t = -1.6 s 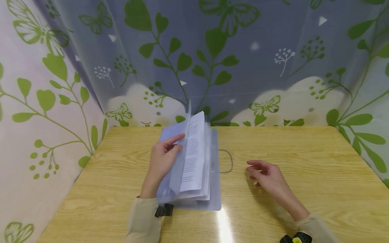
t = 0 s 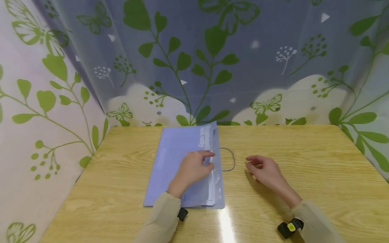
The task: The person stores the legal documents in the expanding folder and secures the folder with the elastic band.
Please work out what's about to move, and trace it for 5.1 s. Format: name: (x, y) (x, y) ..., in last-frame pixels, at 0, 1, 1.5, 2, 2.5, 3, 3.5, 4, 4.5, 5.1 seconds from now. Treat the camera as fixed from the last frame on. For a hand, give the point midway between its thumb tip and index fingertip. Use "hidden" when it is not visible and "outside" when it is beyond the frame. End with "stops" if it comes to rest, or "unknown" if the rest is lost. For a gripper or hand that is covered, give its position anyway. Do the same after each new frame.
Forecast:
gray elastic loop: (231, 159) (231, 159) (231, 159) (231, 159) (229, 159) (227, 160) (221, 159) (213, 159) (211, 159) (207, 158)
left hand: (212, 157) (198, 159) (186, 168) (186, 170) (185, 172) unknown
right hand: (243, 160) (234, 157) (234, 158) (234, 158) (232, 157) (228, 154) (219, 154) (208, 158) (207, 157) (204, 158)

